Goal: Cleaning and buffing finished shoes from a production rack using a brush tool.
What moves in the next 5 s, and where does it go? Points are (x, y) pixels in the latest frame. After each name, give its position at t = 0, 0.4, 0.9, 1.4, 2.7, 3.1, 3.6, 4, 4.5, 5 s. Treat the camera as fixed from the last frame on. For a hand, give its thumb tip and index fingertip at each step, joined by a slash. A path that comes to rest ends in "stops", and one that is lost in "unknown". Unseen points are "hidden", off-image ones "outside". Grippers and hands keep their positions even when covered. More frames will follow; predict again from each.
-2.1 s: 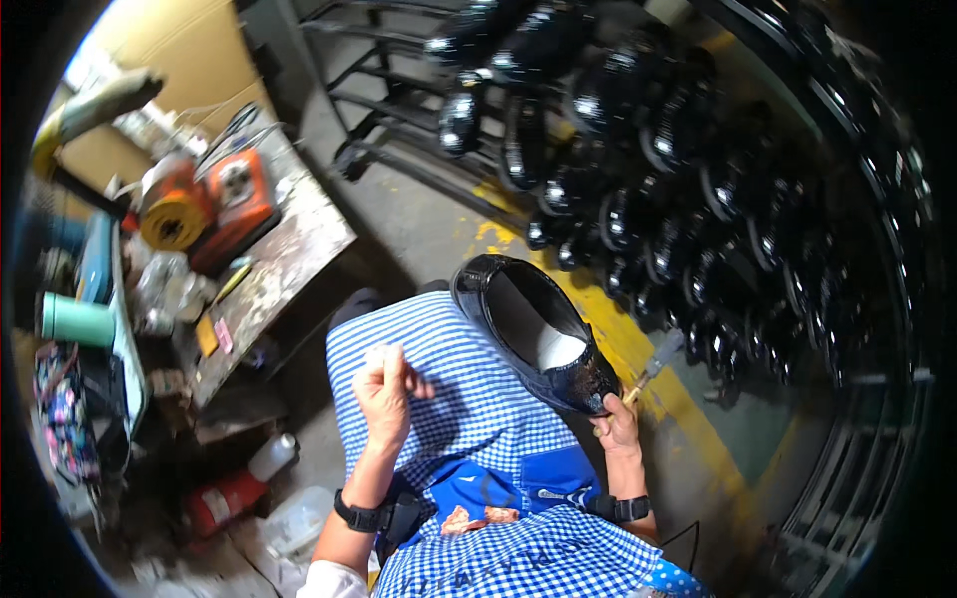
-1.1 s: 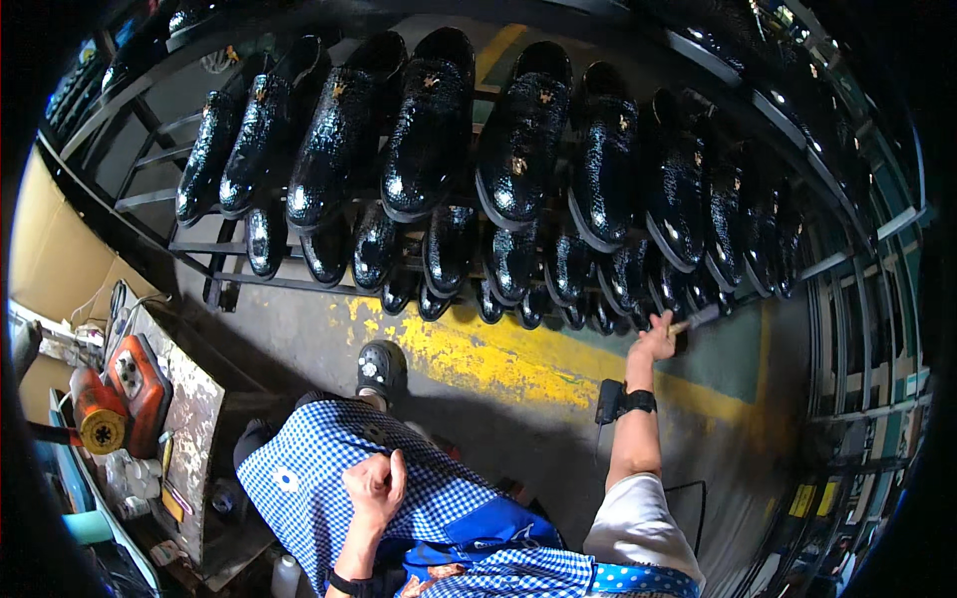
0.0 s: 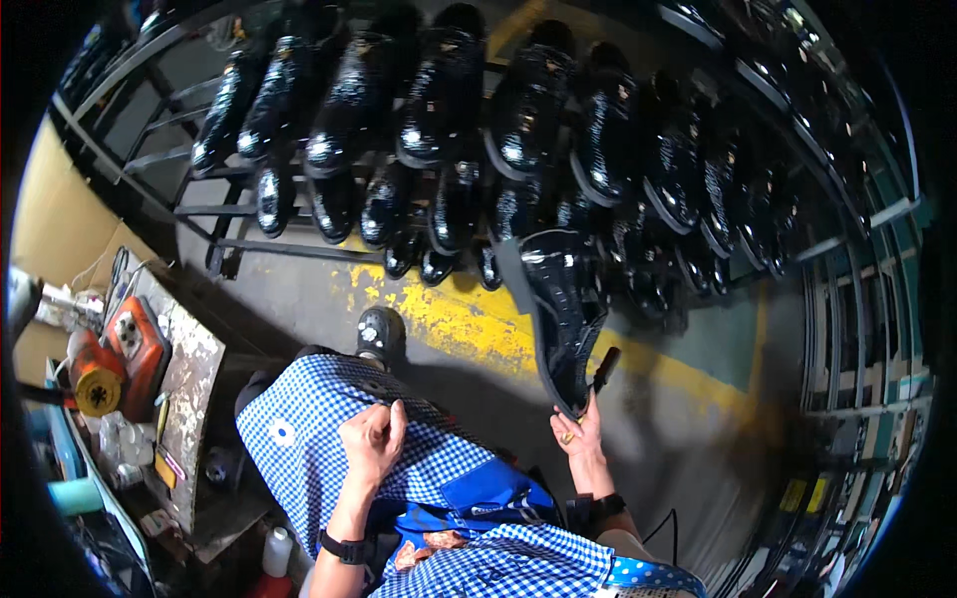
gray-headed brush tool with wooden handle: (600, 380) (536, 360) (505, 368) (484, 375) (96, 191) (78, 204) (191, 246) (356, 321) (367, 311) (286, 445)
glossy black loafer: (558, 314) (429, 350) (360, 447) (358, 447) (83, 254) (69, 264) (139, 308) (240, 374) (258, 458) (271, 468)
left hand: (396, 404)/(384, 433) (326, 406)/(347, 409) (252, 449)/(268, 426) (259, 452)/(272, 430) (291, 434)/(288, 424) (292, 438)/(288, 424) (288, 441)/(290, 431) (226, 465)/(220, 443) (255, 477)/(294, 465) (290, 479)/(319, 465)
right hand: (593, 387)/(568, 396) (528, 388)/(505, 391) (473, 433)/(468, 382) (461, 442)/(458, 383) (101, 245)/(107, 203) (82, 255)/(88, 210) (179, 309)/(173, 264) (311, 381)/(305, 323) (380, 367)/(377, 328) (331, 446)/(304, 427)

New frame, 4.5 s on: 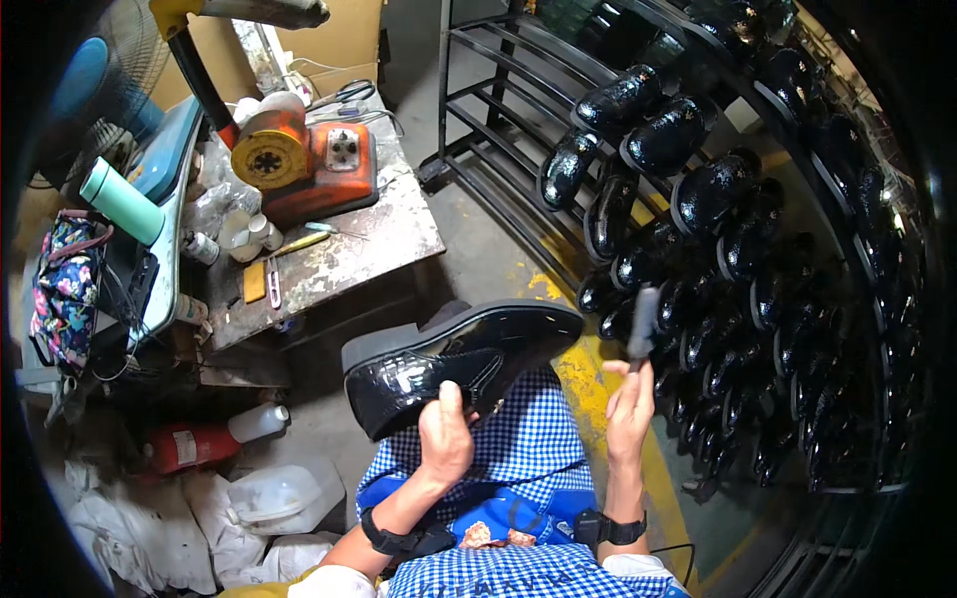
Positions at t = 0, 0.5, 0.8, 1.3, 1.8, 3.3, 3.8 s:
gray-headed brush tool with wooden handle: (641, 332) (496, 376) (531, 349) (551, 359) (682, 396) (742, 487) (733, 490)
glossy black loafer: (456, 366) (445, 381) (452, 376) (497, 368) (531, 387) hidden hidden
left hand: (448, 381)/(478, 395) (469, 405)/(491, 409) (457, 399)/(485, 408) (464, 371)/(478, 409) (489, 391)/(500, 424) (566, 387)/(567, 387) (567, 392)/(570, 388)
right hand: (623, 374)/(633, 346) (537, 404)/(538, 375) (548, 395)/(553, 368) (567, 402)/(571, 377) (650, 394)/(648, 385) (750, 469)/(737, 472) (750, 471)/(736, 472)

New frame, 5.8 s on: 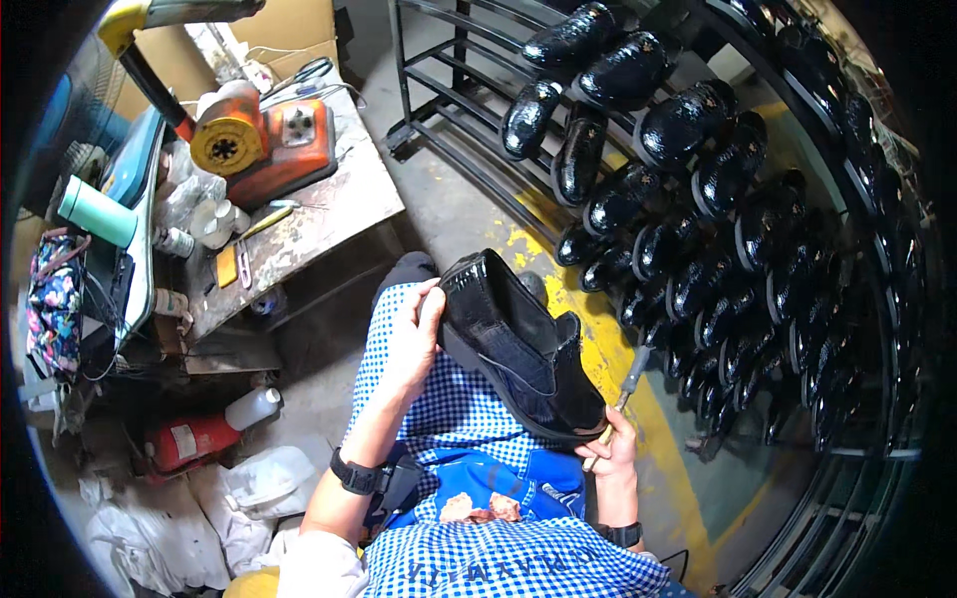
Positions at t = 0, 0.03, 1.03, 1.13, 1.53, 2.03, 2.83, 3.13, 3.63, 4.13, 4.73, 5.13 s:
gray-headed brush tool with wooden handle: (631, 381) (628, 378) (470, 96) (443, 75) (401, 42) (427, 67) (636, 320) (642, 348) (699, 446) (730, 481) (757, 462) (734, 481)
glossy black loafer: (519, 350) (517, 348) (366, 75) (342, 61) (310, 41) (324, 61) (470, 352) (496, 376) (665, 378) (744, 430) hidden hidden
left hand: (436, 291)/(442, 284) (434, 290)/(438, 283) (421, 308)/(432, 289) (422, 307)/(433, 289) (417, 306)/(426, 291) (414, 308)/(424, 294) (361, 338)/(376, 298) (411, 368)/(415, 321) (509, 337)/(518, 327) (531, 346)/(535, 341) (564, 355)/(561, 347) (567, 358)/(569, 351)
right hand: (608, 406)/(602, 415) (607, 405)/(600, 415) (432, 87)/(438, 101) (404, 68)/(411, 85) (364, 47)/(366, 41) (394, 83)/(397, 71) (584, 380)/(596, 301) (592, 401)/(611, 324) (672, 451)/(662, 445) (733, 458)/(720, 461) (765, 441)/(746, 448) (768, 445)/(757, 442)

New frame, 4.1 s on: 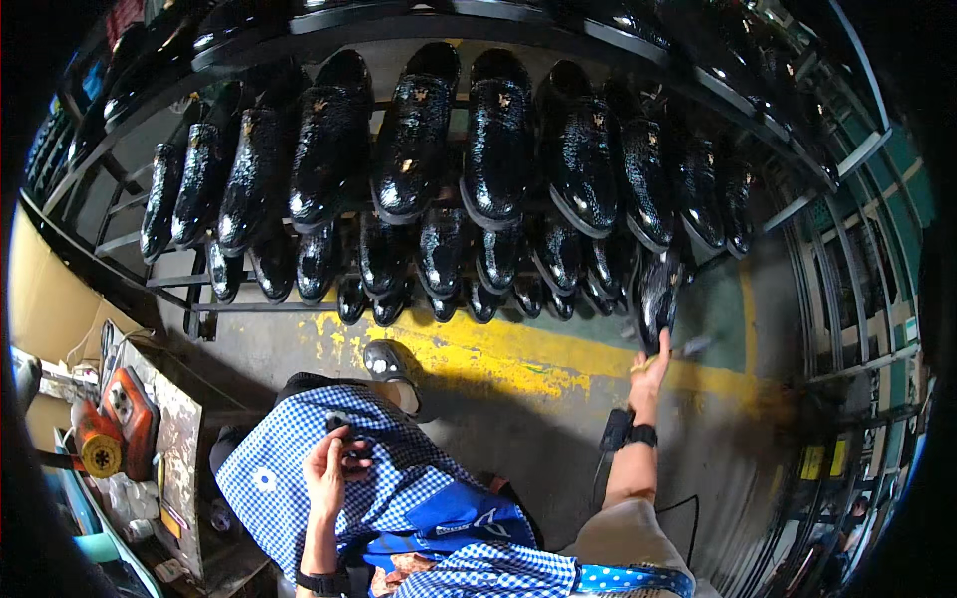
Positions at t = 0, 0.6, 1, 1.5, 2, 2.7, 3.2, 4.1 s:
gray-headed brush tool with wooden handle: (685, 350) (706, 299) (693, 341) (666, 406) (497, 403) (370, 417) (224, 357) (104, 328)
glossy black loafer: hidden hidden (688, 264) (673, 326) (401, 397) (296, 457) (180, 350) (85, 342)
left hand: (335, 440)/(344, 428) (358, 429)/(363, 418) (364, 429)/(370, 416) (335, 438)/(344, 425) (291, 455)/(302, 437) (210, 482)/(234, 461) (253, 479)/(249, 466) (253, 477)/(248, 467)
right hand: (664, 333)/(660, 338) (695, 276)/(684, 295) (703, 274)/(690, 281) (672, 398)/(648, 406) (498, 425)/(497, 438) (389, 453)/(388, 453) (222, 362)/(222, 385) (93, 342)/(96, 334)

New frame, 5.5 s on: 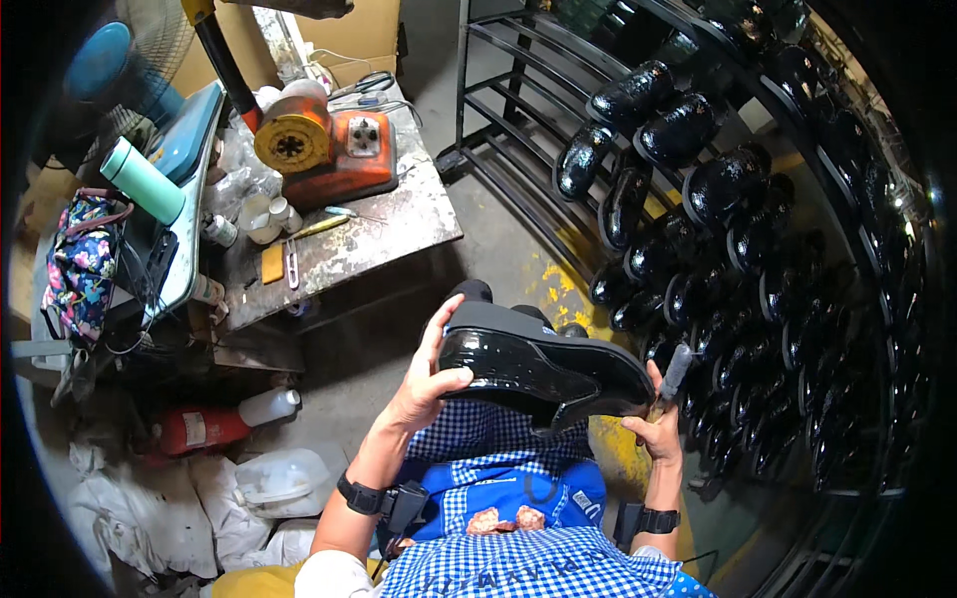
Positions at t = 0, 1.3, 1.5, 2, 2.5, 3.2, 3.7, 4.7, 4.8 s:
gray-headed brush tool with wooden handle: hidden hidden (738, 522) (610, 372) (596, 323) (565, 239) (572, 218) (526, 415) (530, 399)
glossy black loafer: (544, 366) (766, 489) (766, 475) hidden hidden hidden hidden hidden hidden
glossy black loafer: hidden hidden hidden hidden hidden (540, 266) (532, 261) (509, 391) (507, 392)
left hand: (471, 379)/(461, 300) (566, 382)/(572, 380) (572, 383)/(575, 378) (567, 390)/(576, 387) (550, 389)/(565, 390) (538, 382)/(554, 381) (514, 353)/(511, 335) (504, 440)/(478, 382) (499, 438)/(474, 380)
right hand: (618, 425)/(642, 366) (762, 503)/(749, 498) (742, 500)/(736, 497) (609, 384)/(607, 387) (611, 298)/(623, 290) (557, 262)/(561, 262) (556, 256)/(564, 254) (568, 409)/(554, 392) (563, 405)/(551, 389)

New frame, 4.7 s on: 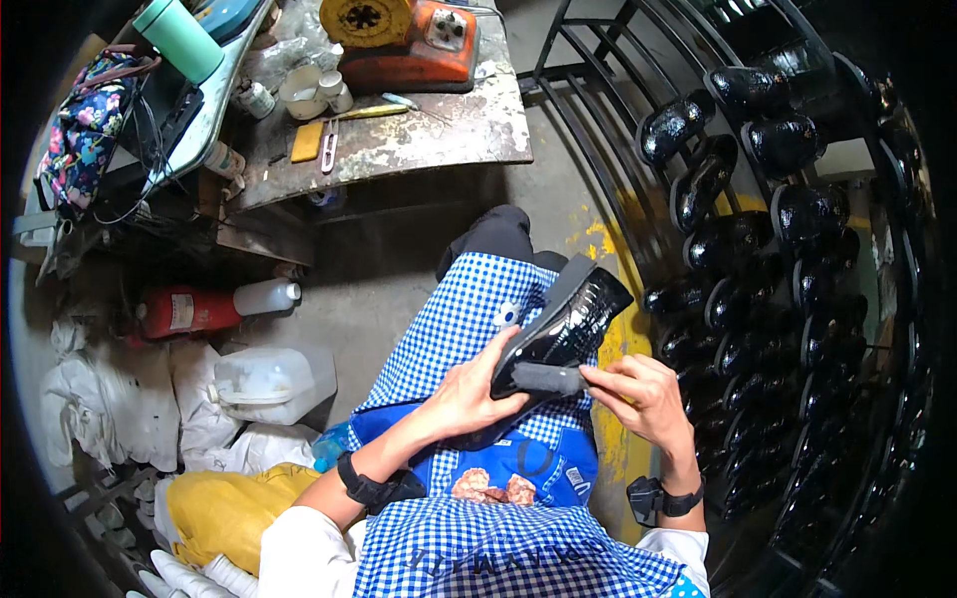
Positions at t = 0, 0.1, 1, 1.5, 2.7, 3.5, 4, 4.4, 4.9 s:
gray-headed brush tool with wooden handle: (559, 380) (568, 362) (548, 380) (588, 369) (548, 380) (546, 380) (567, 374) (567, 353) (547, 376)
right hand: (604, 385)/(598, 363) (599, 379)/(593, 358) (594, 385)/(591, 365) (614, 397)/(612, 373) (596, 391)/(586, 360) (593, 397)/(585, 366) (601, 403)/(590, 374) (592, 394)/(586, 363) (581, 404)/(575, 376)

